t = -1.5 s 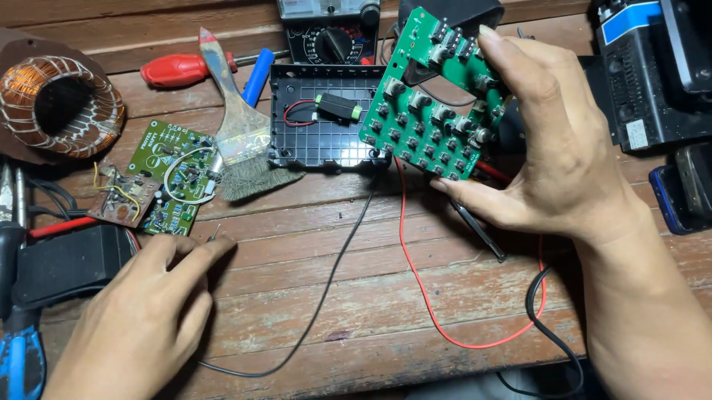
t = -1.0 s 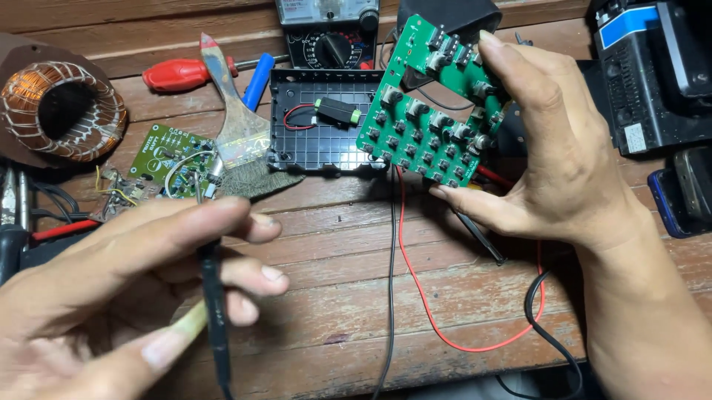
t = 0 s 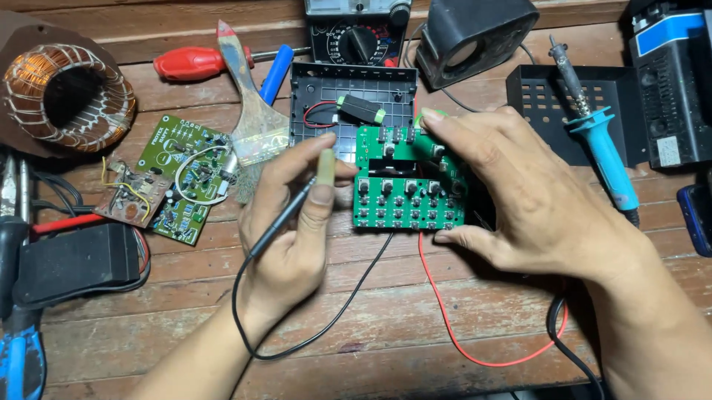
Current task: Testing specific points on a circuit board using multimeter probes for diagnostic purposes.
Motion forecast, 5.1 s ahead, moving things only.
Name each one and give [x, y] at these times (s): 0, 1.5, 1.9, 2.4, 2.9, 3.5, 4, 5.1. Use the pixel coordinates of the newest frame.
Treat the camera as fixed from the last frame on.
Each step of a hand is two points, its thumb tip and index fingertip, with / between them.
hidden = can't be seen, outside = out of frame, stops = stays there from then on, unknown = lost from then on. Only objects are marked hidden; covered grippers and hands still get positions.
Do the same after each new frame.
black multimeter probe: [285, 217] [311, 207] [313, 207] [309, 205] [319, 214] [330, 222] [340, 227] [351, 227]
red multimeter probe: hidden [520, 185] [526, 174] [602, 127] [545, 194] [537, 220] [500, 228] [470, 230]
left hand: [324, 186]/[324, 145] [353, 191]/[352, 176] [353, 195]/[352, 177] [351, 192]/[353, 177] [360, 201]/[361, 185] [372, 210]/[372, 195] [384, 215]/[389, 203] [386, 220]/[391, 209]
right hand: [432, 239]/[435, 119] [559, 216]/[553, 190] [550, 195]/[541, 176] [572, 183]/[538, 147] [517, 189]/[508, 155] [497, 214]/[486, 196] [461, 221]/[454, 210] [448, 223]/[446, 217]

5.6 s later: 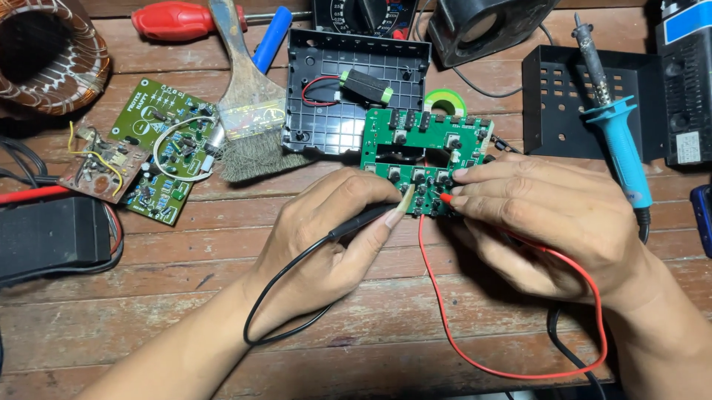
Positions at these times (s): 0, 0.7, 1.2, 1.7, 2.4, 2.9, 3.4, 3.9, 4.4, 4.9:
left hand: [395, 214]/[394, 202] [396, 213]/[400, 202] [392, 210]/[397, 202] [395, 212]/[399, 201] [398, 210]/[404, 202] stops

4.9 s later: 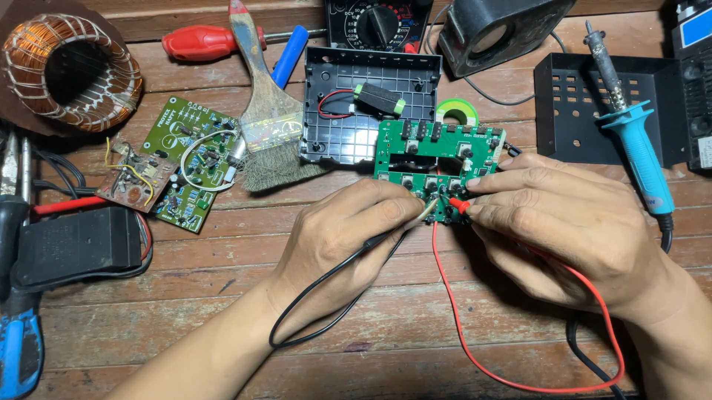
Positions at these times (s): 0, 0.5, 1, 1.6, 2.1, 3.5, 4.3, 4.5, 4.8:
black multimeter probe: [380, 238] [380, 238] [381, 238] [384, 230] [384, 231] [382, 233] [382, 230] [382, 231] [372, 206]
red multimeter probe: [496, 228] [497, 228] [497, 228] [497, 232] [497, 231] [497, 232] [497, 232] [496, 232] [527, 221]
left hand: [412, 218]/[420, 213] [412, 218]/[421, 213] [414, 218]/[421, 213] [415, 217]/[419, 216] [413, 217]/[420, 216] [412, 216]/[420, 214] [413, 217]/[420, 214] [412, 218]/[419, 215] [407, 205]/[412, 198]
right hand: [474, 227]/[471, 216] [474, 227]/[471, 215] [474, 229]/[470, 215] [479, 229]/[468, 215] [476, 229]/[466, 215] [476, 228]/[467, 215] [477, 229]/[468, 215] [477, 230]/[467, 215] [497, 215]/[492, 203]

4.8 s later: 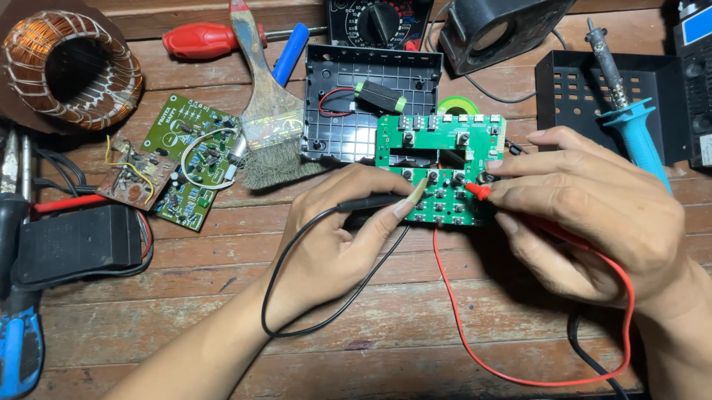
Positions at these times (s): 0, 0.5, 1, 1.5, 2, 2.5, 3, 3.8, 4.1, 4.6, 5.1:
black multimeter probe: [372, 203] [374, 210] [375, 214] [375, 216] [375, 218] [372, 219] [372, 218] [373, 216] [379, 217] [387, 221] [388, 222]
red multimeter probe: [527, 218] [526, 230] [522, 230] [522, 230] [521, 228] [521, 226] [521, 225] [521, 226] [510, 228] [500, 202] [497, 194]
left hand: [407, 202]/[412, 196] [410, 208]/[415, 200] [410, 209]/[415, 202] [411, 210]/[414, 203] [406, 216]/[412, 204] [407, 214]/[412, 207] [410, 213]/[412, 205] [409, 210]/[412, 203] [409, 213]/[414, 204] [411, 212]/[419, 208] [413, 211]/[420, 208]
right hand: [497, 212]/[492, 201] [499, 215]/[492, 207] [492, 219]/[493, 209] [492, 218]/[490, 207] [492, 215]/[490, 207] [495, 214]/[490, 206] [493, 214]/[490, 206] [491, 217]/[487, 204] [485, 221]/[478, 209] [473, 199]/[472, 194] [469, 189]/[471, 188]

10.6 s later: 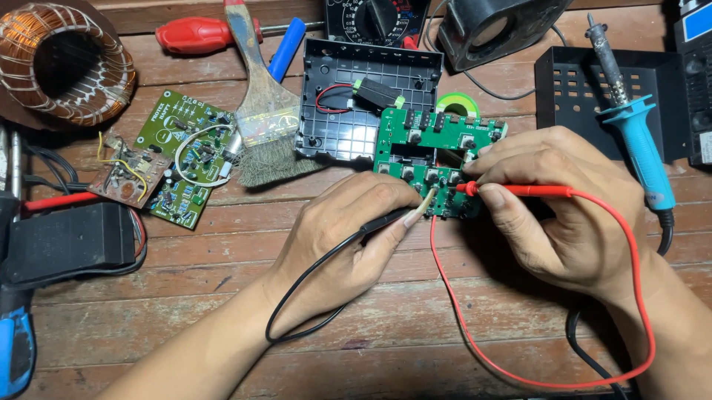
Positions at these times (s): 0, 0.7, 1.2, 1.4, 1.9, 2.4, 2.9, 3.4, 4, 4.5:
green circuit board with knobs and buttons: [437, 163] [439, 164] [436, 168] [433, 167] [421, 166] [451, 170] [451, 171] [458, 174] stops
black multimeter probe: [386, 220] [340, 198] [334, 193] [314, 187] [319, 182] [353, 200] [353, 199] [353, 197] [359, 201] [361, 201]
red multimeter probe: [516, 190] [514, 198] [507, 216] [475, 230] [444, 218] [489, 210] [482, 225] [483, 223] [476, 225] [475, 224]
left hand: [415, 211]/[416, 210] [386, 188]/[380, 187] [374, 187]/[371, 180] [355, 179]/[352, 183] [348, 180]/[348, 182] [387, 199]/[387, 197] [381, 194]/[382, 191] [385, 196]/[384, 190] [387, 197]/[386, 195] [388, 199]/[387, 195]
right hand: [486, 186]/[479, 184] [486, 194]/[480, 188] [493, 234]/[459, 183] [453, 238]/[433, 200] [420, 215]/[418, 205] [464, 204]/[460, 198] [459, 221]/[453, 212] stops

